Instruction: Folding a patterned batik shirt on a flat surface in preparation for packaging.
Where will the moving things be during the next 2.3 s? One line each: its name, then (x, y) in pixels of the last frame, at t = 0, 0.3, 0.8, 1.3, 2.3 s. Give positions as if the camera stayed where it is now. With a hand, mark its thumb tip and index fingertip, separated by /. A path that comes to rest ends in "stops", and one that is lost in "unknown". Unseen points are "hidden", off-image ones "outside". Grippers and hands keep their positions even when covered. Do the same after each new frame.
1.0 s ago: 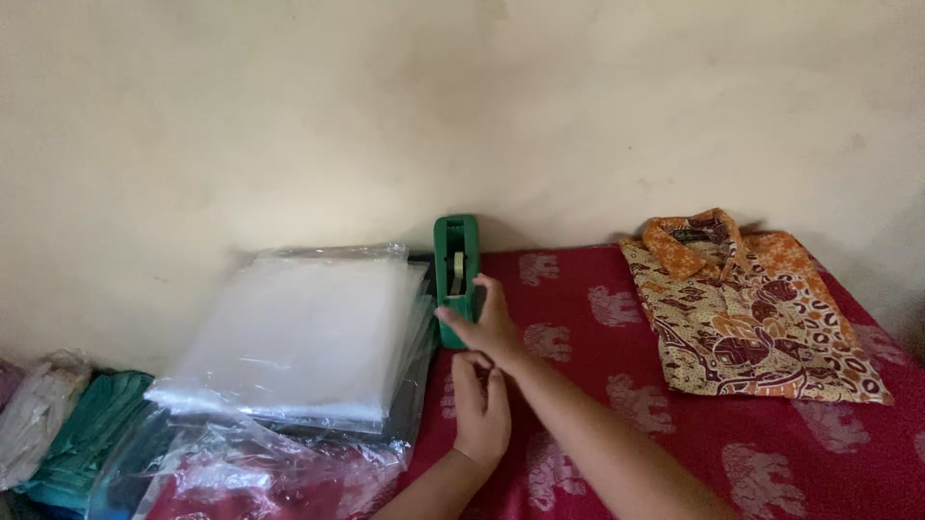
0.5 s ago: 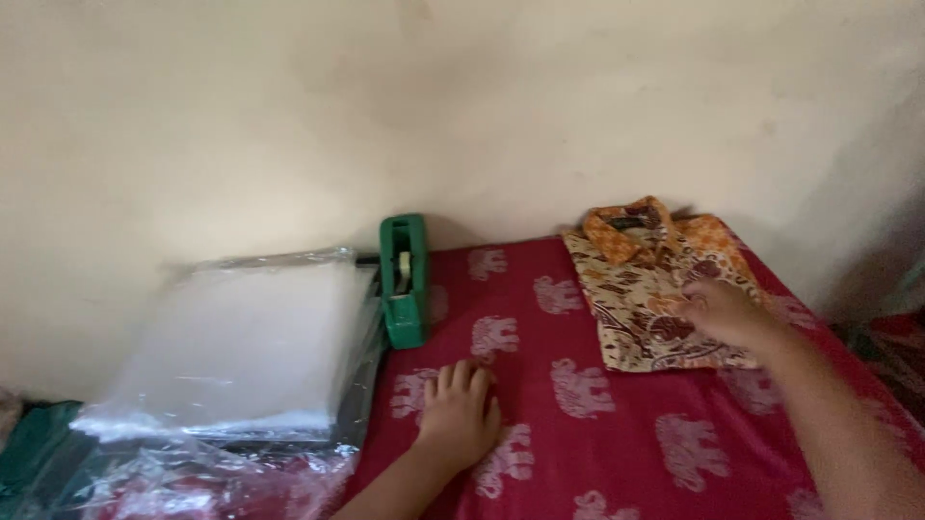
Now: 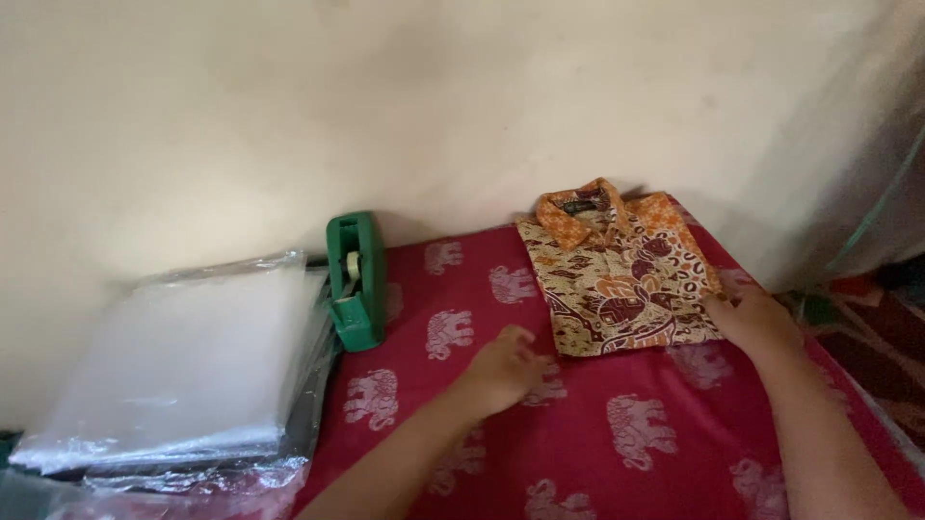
left hand: (538, 363)/(528, 345) (570, 340)/(550, 308) (575, 337)/(553, 298) (592, 347)/(572, 307) (552, 419)/(535, 365)
right hand: (709, 298)/(735, 292) (720, 296)/(733, 287) (713, 299)/(731, 281) (673, 298)/(672, 278) (671, 297)/(684, 263)

